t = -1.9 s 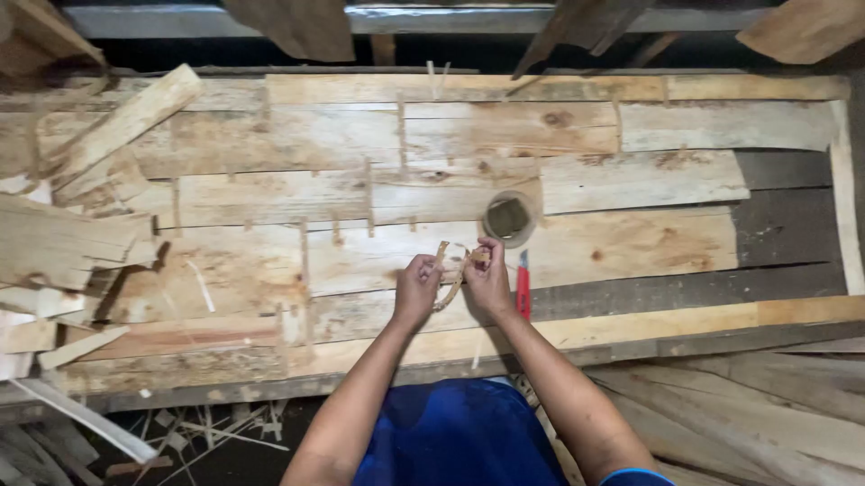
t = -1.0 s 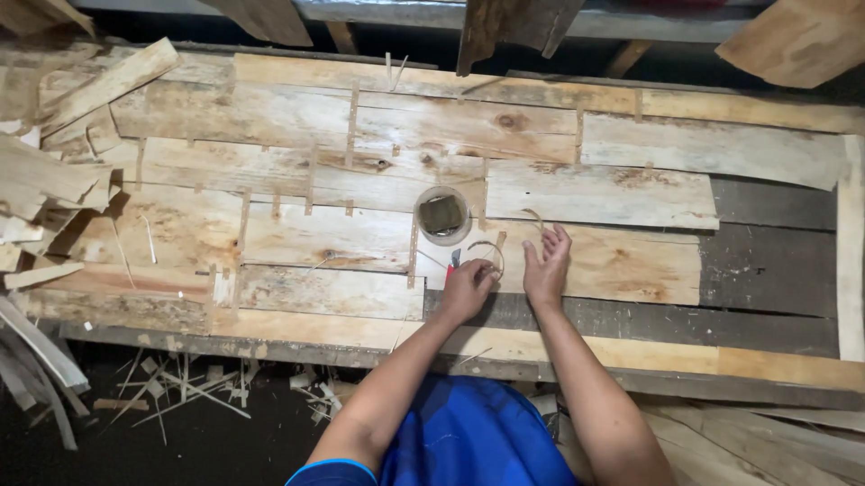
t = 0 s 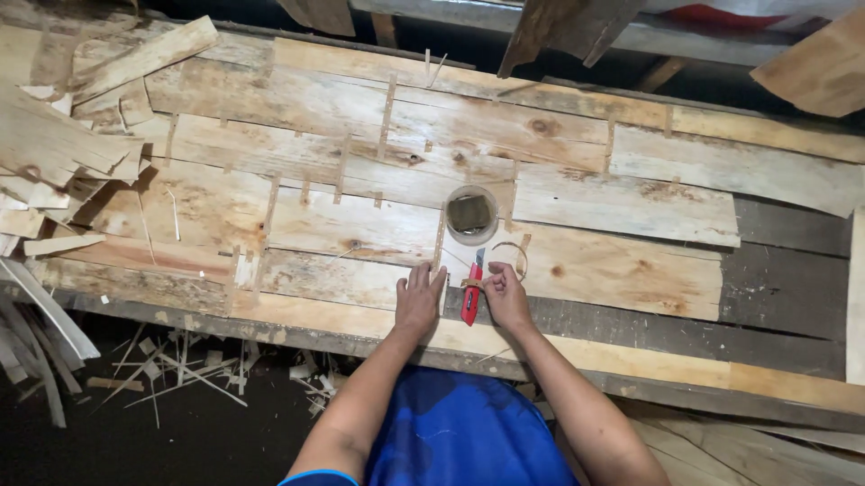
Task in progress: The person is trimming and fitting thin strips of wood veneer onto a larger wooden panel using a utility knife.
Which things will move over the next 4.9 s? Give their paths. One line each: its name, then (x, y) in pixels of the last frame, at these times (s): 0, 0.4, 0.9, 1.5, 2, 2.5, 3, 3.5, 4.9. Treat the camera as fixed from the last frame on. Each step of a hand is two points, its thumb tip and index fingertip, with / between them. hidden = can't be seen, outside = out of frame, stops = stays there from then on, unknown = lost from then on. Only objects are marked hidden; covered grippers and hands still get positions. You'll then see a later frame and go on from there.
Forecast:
short strip of brown paper tape: (472, 283) (460, 283) (446, 277) (412, 281) (331, 286) (327, 262) (403, 244) (463, 246) (479, 217)
left hand: (430, 298)/(442, 267) (427, 292)/(442, 269) (440, 285)/(430, 263) (401, 282)/(400, 281) (327, 290)/(328, 291) (319, 268)/(322, 269) (393, 248)/(397, 248) (454, 245)/(455, 247) (472, 224)/(467, 222)
right hand: (486, 280)/(489, 265) (475, 279)/(480, 266) (464, 275)/(469, 260) (437, 266)/(440, 255) (342, 276)/(338, 275) (349, 319)/(331, 315) (398, 323)/(403, 319) (468, 246)/(474, 242) (475, 217)/(505, 210)

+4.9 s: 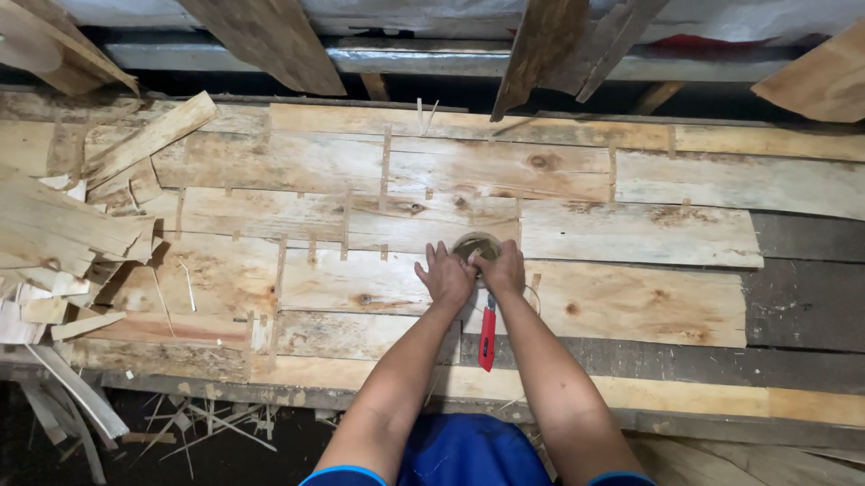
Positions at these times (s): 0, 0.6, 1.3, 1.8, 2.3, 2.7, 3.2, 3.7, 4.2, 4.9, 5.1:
short strip of brown paper tape: (474, 259) (461, 260) (379, 308) (352, 316) (345, 321) (346, 319) (351, 319) stops
left hand: (468, 267)/(463, 264) (464, 272)/(457, 275) (375, 318)/(376, 321) (349, 332)/(350, 337) (344, 334)/(349, 338) (345, 333)/(350, 336) (350, 335)/(352, 341) stops
right hand: (471, 259)/(500, 250) (459, 247)/(488, 245) (475, 246)/(480, 245) (359, 301)/(362, 297) (372, 317)/(357, 314) (372, 318)/(358, 321) (356, 309)/(361, 306) (357, 307)/(363, 307) (357, 305)/(363, 305) (351, 314)/(363, 304) (350, 319)/(363, 304)

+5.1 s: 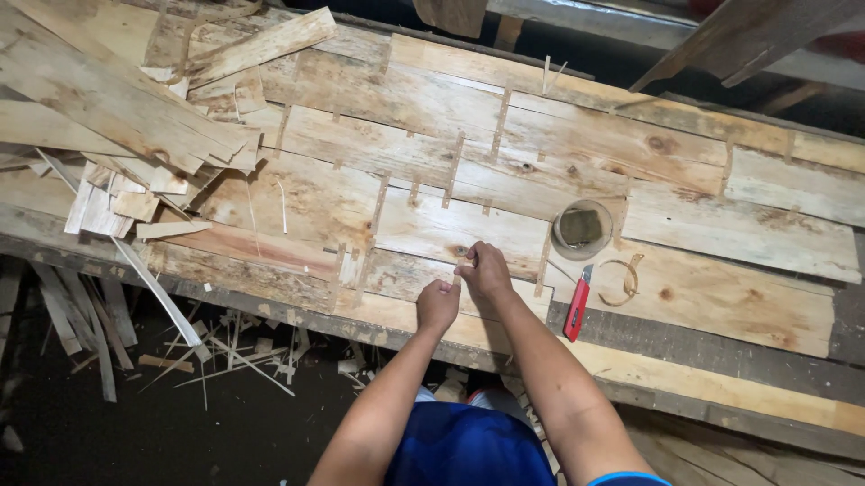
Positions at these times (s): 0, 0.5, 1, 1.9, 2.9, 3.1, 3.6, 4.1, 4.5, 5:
short strip of brown paper tape: (457, 275) (461, 272) (472, 297) (484, 283) (582, 230) (577, 229) (580, 232) (580, 233) (587, 229) (553, 227)
left hand: (459, 284)/(450, 293) (463, 284)/(460, 286) (470, 300)/(468, 300) (478, 289)/(475, 290) (584, 255)/(585, 225) (586, 251)/(580, 225) (585, 248)/(579, 225) (582, 247)/(572, 222) (587, 247)/(573, 219) (476, 262)/(473, 240)
right hand: (456, 271)/(472, 259) (457, 271)/(475, 258) (465, 260)/(478, 257) (493, 282)/(492, 278) (584, 229)/(586, 228) (584, 229)/(584, 227) (583, 229)/(584, 228) (588, 230)/(591, 227) (601, 224)/(604, 222) (566, 226)/(568, 227)

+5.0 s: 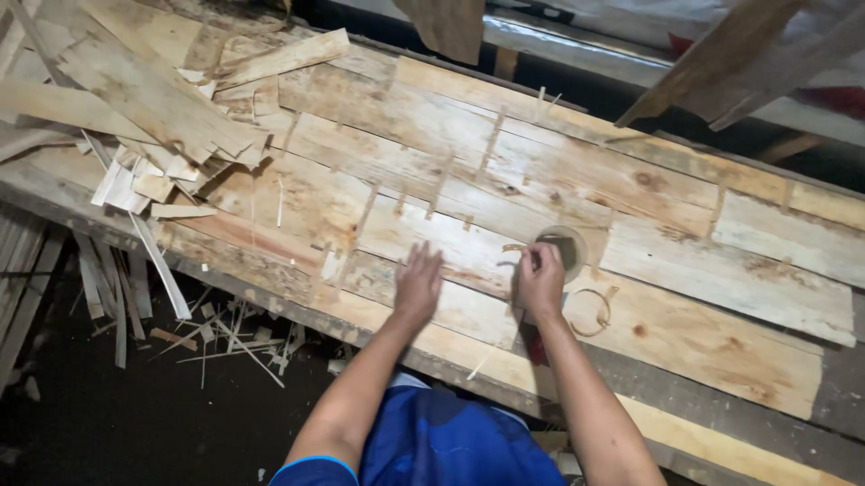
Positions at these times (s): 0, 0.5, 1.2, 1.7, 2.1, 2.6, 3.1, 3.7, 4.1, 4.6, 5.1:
short strip of brown paper tape: (514, 248) (401, 257) (381, 249) stops
left hand: (439, 273)/(440, 252) (350, 258)/(361, 238) (357, 265)/(366, 241) (355, 267)/(361, 237) (353, 267)/(361, 245) (356, 266)/(363, 238) (355, 267)/(367, 245) (355, 268)/(368, 248) stops
right hand: (526, 249)/(528, 250) (413, 257)/(417, 259) (390, 248)/(395, 252) (387, 247)/(393, 249) (387, 247)/(394, 250) (383, 246)/(390, 251) (382, 245)/(389, 249) (382, 246)/(389, 249) (381, 245)/(388, 250) (383, 247)/(394, 246) (379, 247)/(399, 245)

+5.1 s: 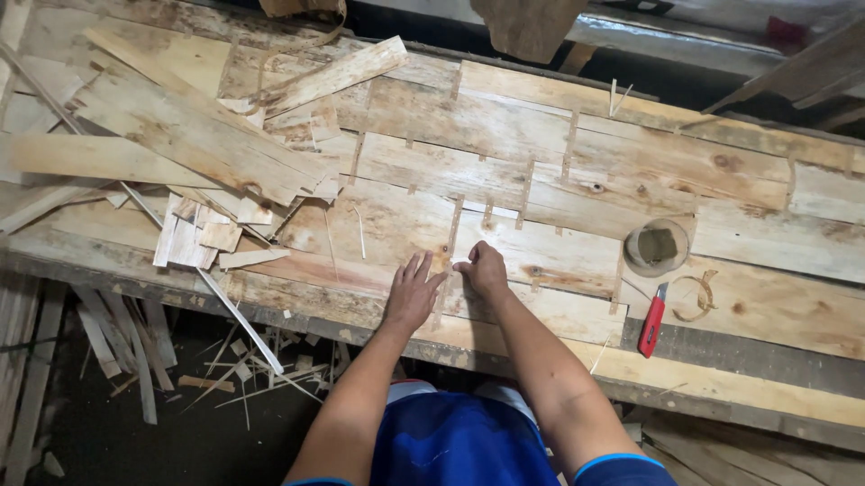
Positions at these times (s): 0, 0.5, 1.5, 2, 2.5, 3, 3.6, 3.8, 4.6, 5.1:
left hand: (436, 295)/(444, 275) (436, 296)/(441, 277) (437, 295)/(436, 274) (434, 296)/(450, 271) (434, 298)/(450, 273) (435, 296)/(450, 273) (439, 294)/(434, 283) (441, 294)/(438, 274) (443, 295)/(443, 261) (484, 300)/(471, 268)
right hand: (454, 267)/(475, 261) (458, 264)/(474, 262) (452, 285)/(472, 260) (449, 274)/(472, 265) (454, 270)/(473, 264) (452, 272)/(473, 262) (456, 268)/(473, 264) (454, 274)/(475, 266) (475, 271)/(474, 265) (534, 307)/(541, 313)

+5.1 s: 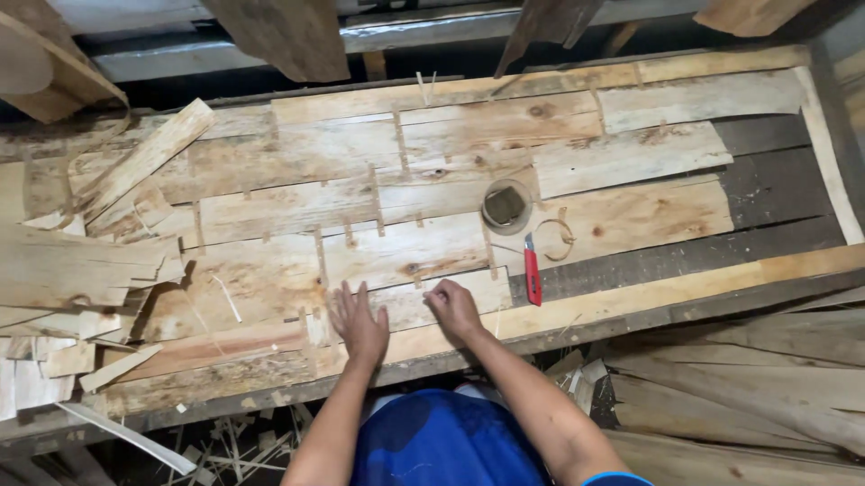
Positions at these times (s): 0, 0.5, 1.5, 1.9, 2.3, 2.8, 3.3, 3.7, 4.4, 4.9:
red utility knife: (532, 271) (526, 257) (392, 258) (273, 256) (234, 245) (207, 252) (208, 260) (259, 245) (202, 296) (211, 280)
wide veneer sheet with dark knot: (68, 267) (68, 267) (68, 267) (68, 267) (62, 276) (49, 278) (54, 253) (104, 221) (127, 222) (127, 222)
long narrow yellowish veneer strip: outside outside outside outside outside outside (64, 287) (136, 264) (75, 266) (74, 245)
small rectangular veneer offcut: hidden hidden hidden hidden hidden hidden (136, 308) (136, 308) (156, 300) (109, 289)
left hand: (382, 308)/(358, 283) (433, 311)/(417, 282) (311, 297)/(309, 292) (207, 300)/(209, 297) (190, 287)/(193, 289) (180, 294)/(175, 290) (222, 288)/(217, 279) (251, 288)/(237, 271) (198, 309)/(210, 307) (140, 312)/(164, 309)
right hand: (425, 295)/(434, 297) (523, 266)/(537, 253) (383, 267)/(389, 258) (261, 270)/(264, 258) (218, 261)/(226, 252) (185, 263)/(208, 255) (187, 287)/(207, 265) (240, 252)/(271, 249) (203, 326)/(202, 285) (212, 292)/(208, 268)

